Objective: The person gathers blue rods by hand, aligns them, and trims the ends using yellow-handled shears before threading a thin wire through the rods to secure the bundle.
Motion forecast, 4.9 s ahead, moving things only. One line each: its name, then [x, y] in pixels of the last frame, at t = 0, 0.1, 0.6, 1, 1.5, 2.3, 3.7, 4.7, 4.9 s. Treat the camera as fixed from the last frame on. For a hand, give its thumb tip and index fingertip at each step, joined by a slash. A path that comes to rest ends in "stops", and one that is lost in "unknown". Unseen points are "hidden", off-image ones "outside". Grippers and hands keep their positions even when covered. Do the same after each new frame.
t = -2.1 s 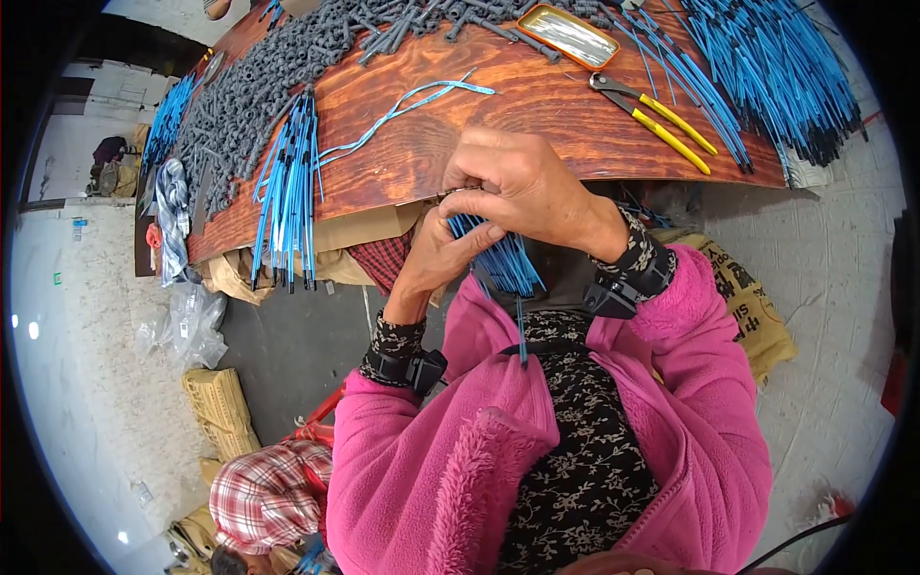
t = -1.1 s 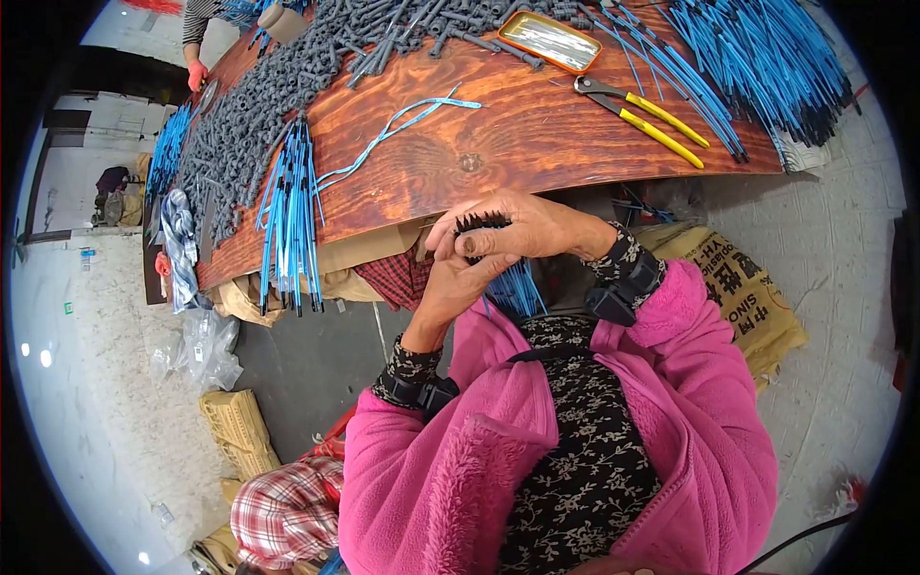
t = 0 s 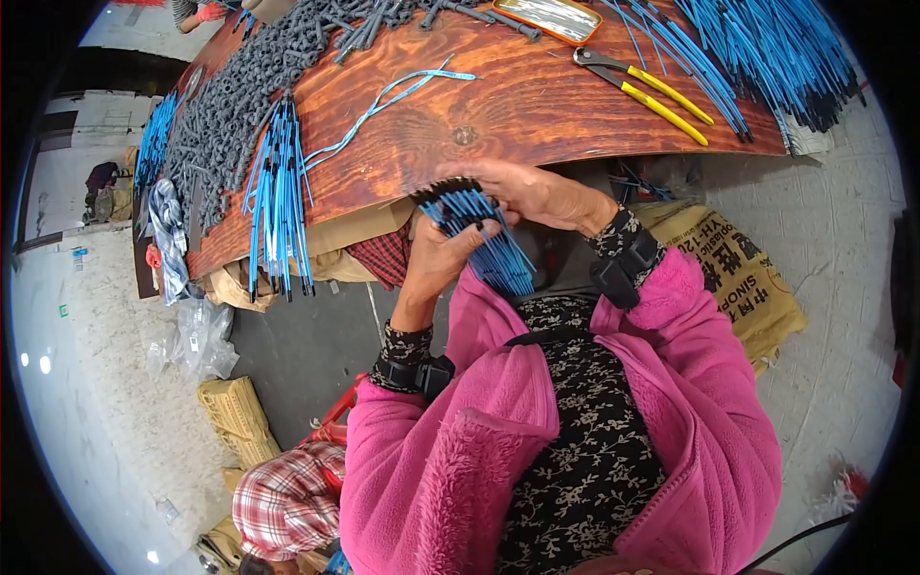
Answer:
left hand: [494, 226]/[493, 203] [485, 227]/[486, 207] [481, 218]/[482, 201] [478, 220]/[483, 194] [462, 209]/[473, 190] [447, 188]/[457, 179] [460, 183]/[458, 157] [469, 187]/[460, 153] [476, 191]/[464, 151]
right hand: [492, 218]/[451, 204] [497, 235]/[450, 198] [466, 268]/[453, 236] [455, 265]/[452, 255] [452, 266]/[432, 232] [477, 199]/[480, 179] [473, 175]/[473, 165] [472, 178]/[474, 175] [473, 181]/[475, 177]

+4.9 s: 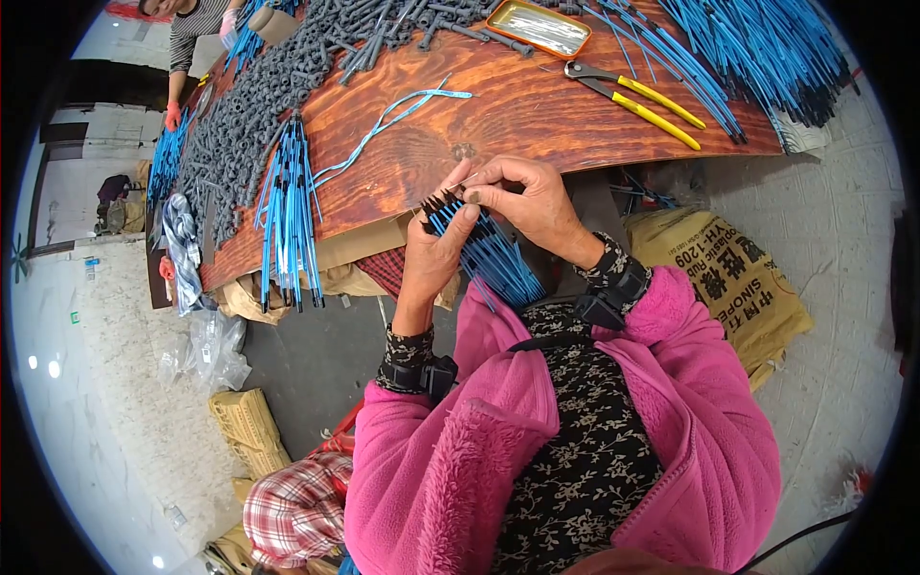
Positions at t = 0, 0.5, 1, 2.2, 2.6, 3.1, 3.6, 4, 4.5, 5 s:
bundle of blue rods with black tips: [482, 250] [486, 251] [487, 252] [486, 265] [502, 274] [486, 269] [494, 258] [490, 261] [488, 247] [490, 251]
left hand: [476, 202]/[464, 164] [485, 210]/[473, 166] [483, 213]/[482, 190] [490, 219]/[492, 211] [503, 225]/[512, 218] [485, 223]/[502, 213] [490, 218]/[496, 210] [494, 217]/[504, 220] [489, 194]/[506, 199] [493, 213]/[505, 207]
right hand: [473, 193]/[475, 189] [475, 197]/[476, 196] [474, 199]/[478, 197] [473, 192]/[475, 193] [486, 198]/[494, 203] [494, 188]/[488, 183] [471, 270]/[451, 222] [467, 261]/[450, 221] [463, 235]/[450, 212] [465, 241]/[456, 232]

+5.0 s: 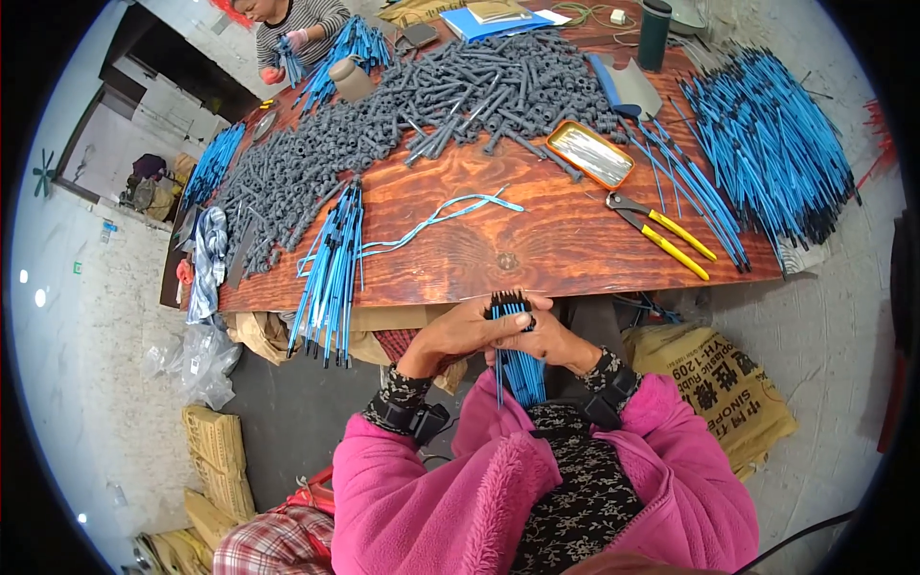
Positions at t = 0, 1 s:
bundle of blue rods with black tips: [516, 351] [537, 339]
left hand: [527, 320]/[536, 314] [478, 150]/[477, 138]
right hand: [496, 338]/[489, 329] [518, 322]/[512, 319]

